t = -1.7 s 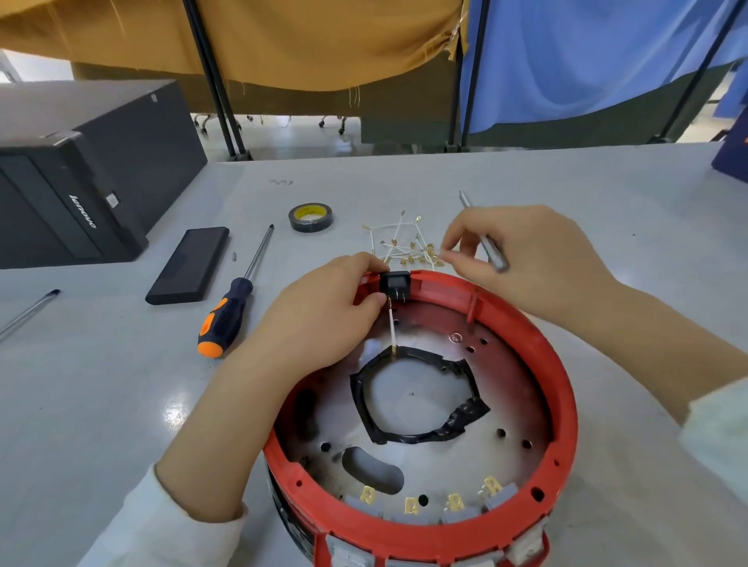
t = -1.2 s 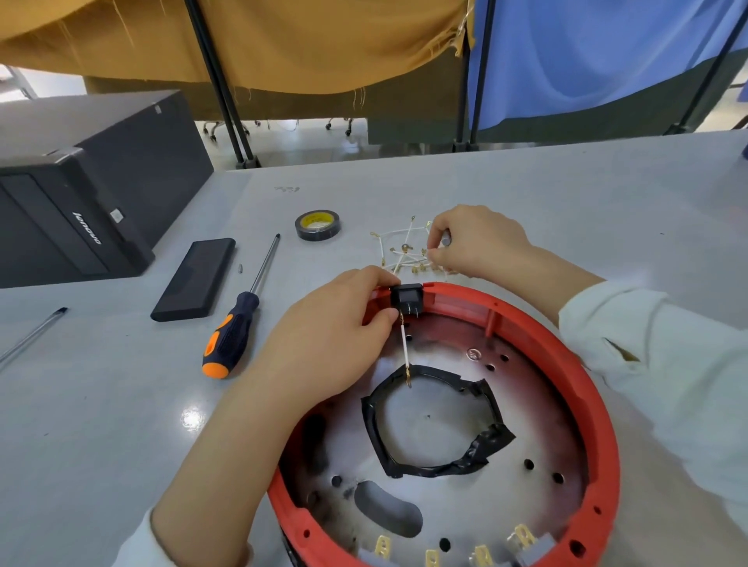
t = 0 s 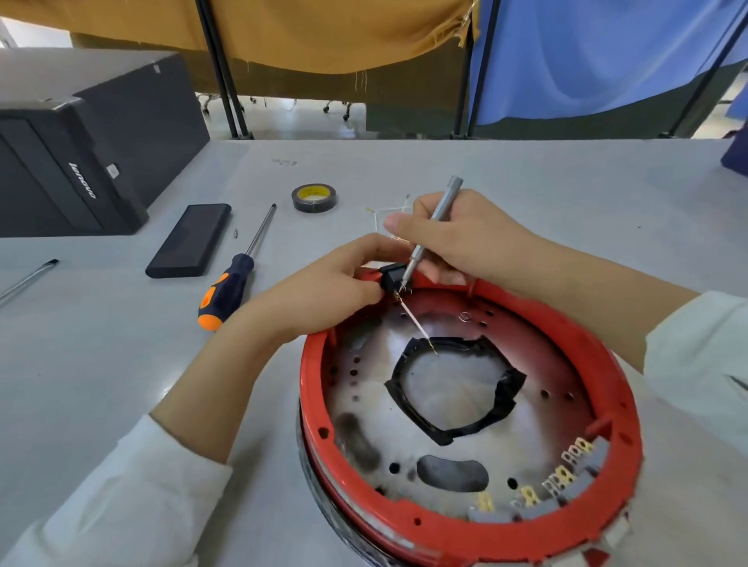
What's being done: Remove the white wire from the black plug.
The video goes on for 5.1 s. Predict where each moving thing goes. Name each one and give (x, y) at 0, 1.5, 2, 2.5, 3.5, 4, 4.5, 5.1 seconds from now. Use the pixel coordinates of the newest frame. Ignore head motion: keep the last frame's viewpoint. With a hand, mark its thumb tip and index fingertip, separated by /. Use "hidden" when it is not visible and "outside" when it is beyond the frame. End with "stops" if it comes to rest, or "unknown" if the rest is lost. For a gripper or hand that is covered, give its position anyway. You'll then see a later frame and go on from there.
slim gray precision screwdriver: (430, 231) (424, 239) (411, 229) (415, 236) (405, 231) (416, 243) (422, 245) (418, 257)
left hand: (372, 297)/(416, 272) (389, 303)/(428, 263) (400, 302)/(424, 262) (400, 300)/(426, 260) (398, 300)/(423, 269) (396, 301)/(426, 267) (394, 302)/(426, 269) (396, 302)/(424, 283)
right hand: (379, 220)/(422, 242) (376, 220)/(417, 245) (371, 220)/(412, 241) (379, 215)/(416, 243) (374, 222)/(411, 239) (378, 218)/(418, 246) (382, 219)/(420, 248) (376, 235)/(414, 255)

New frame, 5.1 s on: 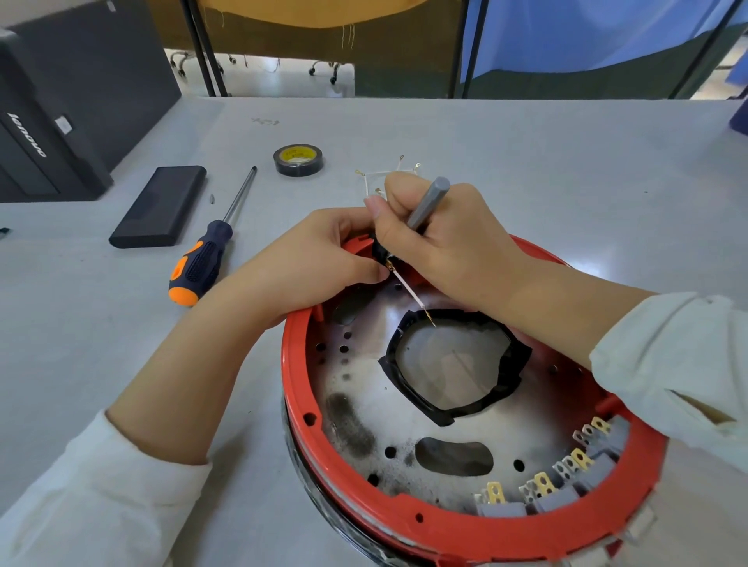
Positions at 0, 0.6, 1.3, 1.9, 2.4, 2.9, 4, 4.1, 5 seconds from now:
red ring component with metal plate: (473, 397) (470, 397) (470, 396) (472, 396) (465, 401) (464, 390) (463, 390) (463, 391) (472, 375)
slim gray precision screwdriver: (416, 219) (400, 194) (413, 196) (400, 188) (404, 195) (478, 131) (452, 299) (453, 300) (458, 161)
white wire with brass ends: (410, 292) (404, 300) (406, 304) (405, 308) (431, 350) (431, 350) (400, 326) (401, 327) (416, 189)
left hand: (391, 272)/(422, 249) (387, 272)/(417, 243) (387, 270)/(422, 234) (383, 273)/(418, 234) (386, 271)/(420, 242) (386, 271)/(423, 226) (385, 270)/(420, 221) stops
right hand: (368, 194)/(412, 215) (363, 183)/(409, 206) (370, 173)/(411, 206) (366, 182)/(409, 201) (366, 185)/(409, 209) (400, 108)/(420, 129) (399, 320)/(406, 319) (396, 320)/(405, 322) (421, 172)/(425, 183)

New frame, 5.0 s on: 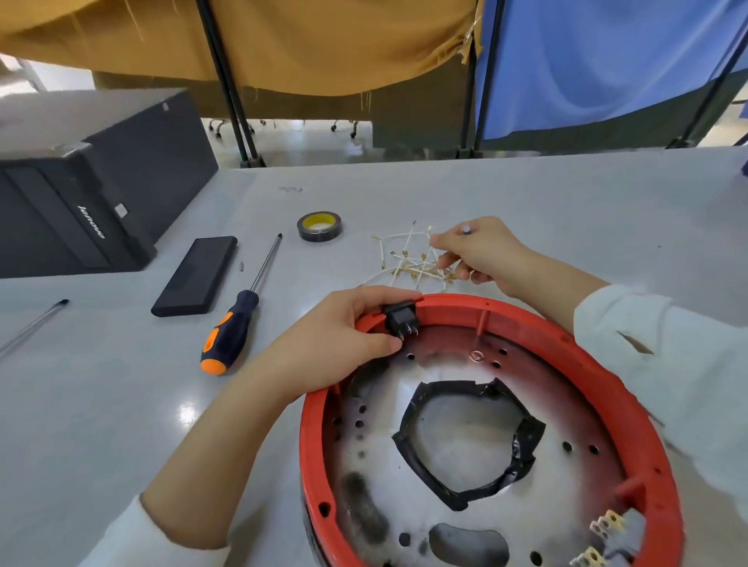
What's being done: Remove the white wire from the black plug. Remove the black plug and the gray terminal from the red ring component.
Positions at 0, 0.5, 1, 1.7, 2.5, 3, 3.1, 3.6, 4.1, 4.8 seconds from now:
red ring component with metal plate: (486, 450) (476, 457) (469, 462) (468, 463) (470, 472) (474, 472) (475, 473) (479, 474) stops
slim gray precision screwdriver: (465, 230) (500, 276) (511, 283) (502, 279) (502, 279) (502, 279) (502, 279) hidden hidden hidden
left hand: (395, 341)/(430, 293) (394, 341)/(429, 299) (391, 346)/(430, 301) (418, 341)/(392, 312) (378, 332)/(387, 312) (394, 341)/(397, 321) (392, 347)/(398, 323) (389, 335)/(398, 318) (381, 343)/(396, 322) (382, 339)/(396, 323)
right hand: (432, 239)/(436, 249) (493, 257)/(472, 247) (499, 285)/(496, 270) (397, 328)/(382, 298) (389, 335)/(412, 298) (395, 341)/(398, 296) (399, 331)/(399, 294) (404, 324)/(410, 293) (397, 335)/(398, 289) (394, 332)/(402, 294)

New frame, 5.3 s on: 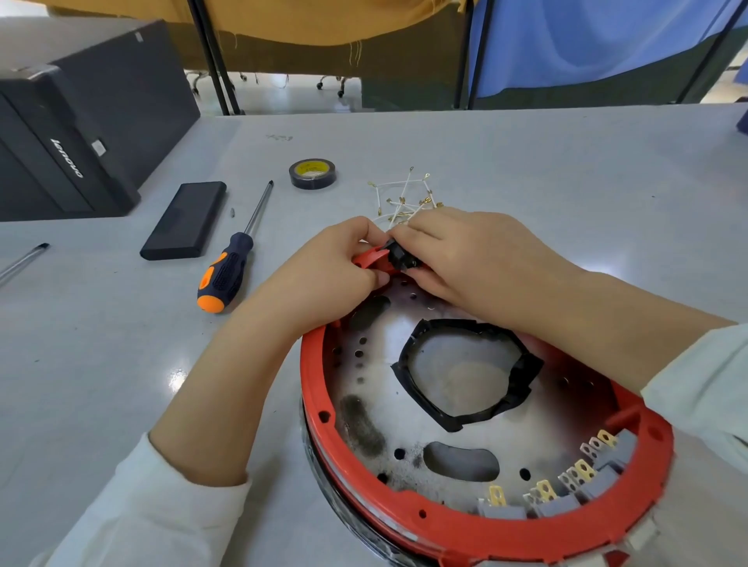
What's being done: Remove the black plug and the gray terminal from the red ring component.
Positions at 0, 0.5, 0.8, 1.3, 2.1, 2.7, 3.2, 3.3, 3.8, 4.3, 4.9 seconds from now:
red ring component with metal plate: (485, 403) (486, 403) (484, 403) (487, 403) (484, 401) (477, 403) (476, 401) (476, 403) (470, 401) (473, 399) (489, 400)
left hand: (388, 269)/(395, 251) (380, 270)/(397, 266) (379, 271)/(391, 270) (380, 268)/(387, 270) (380, 269)/(396, 267) (418, 259)/(390, 267) (425, 268)/(422, 248) (442, 279)/(418, 255) (436, 262)/(404, 243) (429, 290)/(403, 248) (365, 273)/(399, 268)
right hand: (406, 259)/(389, 230) (430, 263)/(410, 242) (409, 267)/(397, 230) (405, 265)/(394, 238) (414, 272)/(382, 224) (429, 250)/(433, 242) (433, 255)/(452, 248) (444, 252)/(457, 252) (450, 253)/(461, 251) (416, 272)/(407, 223) (400, 268)/(417, 246)

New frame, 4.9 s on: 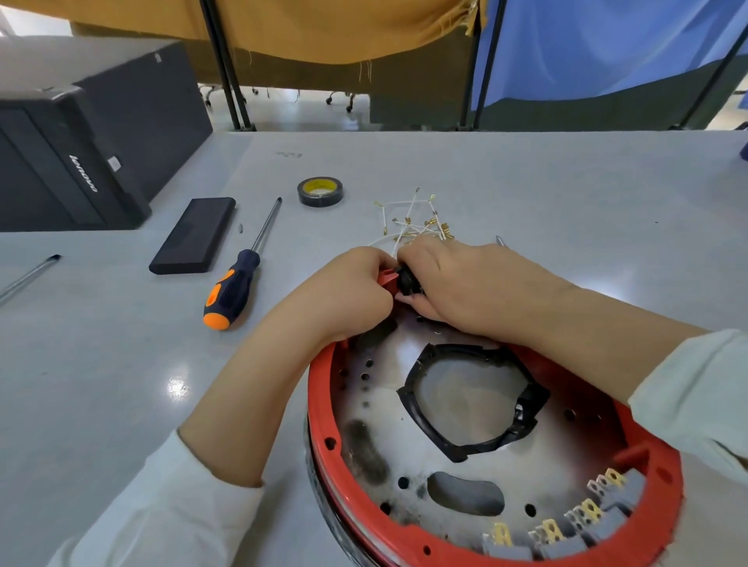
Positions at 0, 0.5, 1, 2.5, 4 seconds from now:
red ring component with metal plate: (491, 427) (492, 432) (491, 430) (481, 414) (417, 396)
black plug: (407, 279) (406, 275) (427, 225) (474, 232) (478, 228)
left hand: (370, 294)/(403, 290) (367, 293)/(399, 296) (369, 293)/(416, 274) (367, 290)/(426, 270) (338, 292)/(334, 259)
right hand: (405, 291)/(421, 269) (401, 287)/(426, 269) (411, 237)/(425, 220) (474, 211)/(463, 224) (470, 287)/(472, 263)

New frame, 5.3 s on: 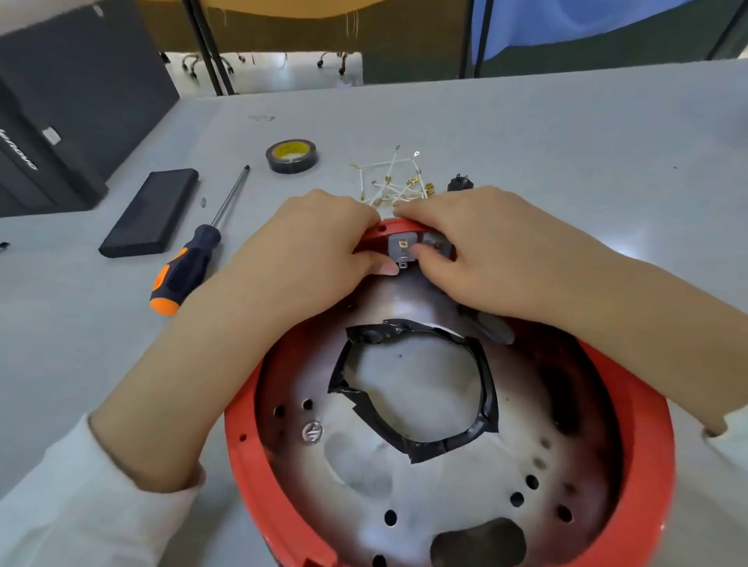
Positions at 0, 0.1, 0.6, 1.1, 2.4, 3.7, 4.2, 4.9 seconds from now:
red ring component with metal plate: (448, 409) (448, 410) (451, 407) (444, 402) (448, 405) (439, 397) (442, 397) (431, 403)
gray terminal switch: (402, 248) (403, 248) (403, 244) (402, 245) (399, 227) (472, 129) (467, 208) hidden
left hand: (404, 254)/(359, 251) (399, 250)/(359, 249) (389, 243)/(359, 245) (382, 243)/(357, 245) (392, 236)/(362, 242) (390, 240)/(388, 244) (391, 237)/(387, 244) (344, 264)/(326, 259)
right hand: (411, 238)/(399, 223) (412, 237)/(399, 222) (413, 236)/(402, 229) (420, 235)/(410, 236) (421, 239)/(412, 240) (452, 146)/(461, 124) (461, 223)/(461, 190) (393, 261)/(384, 246)

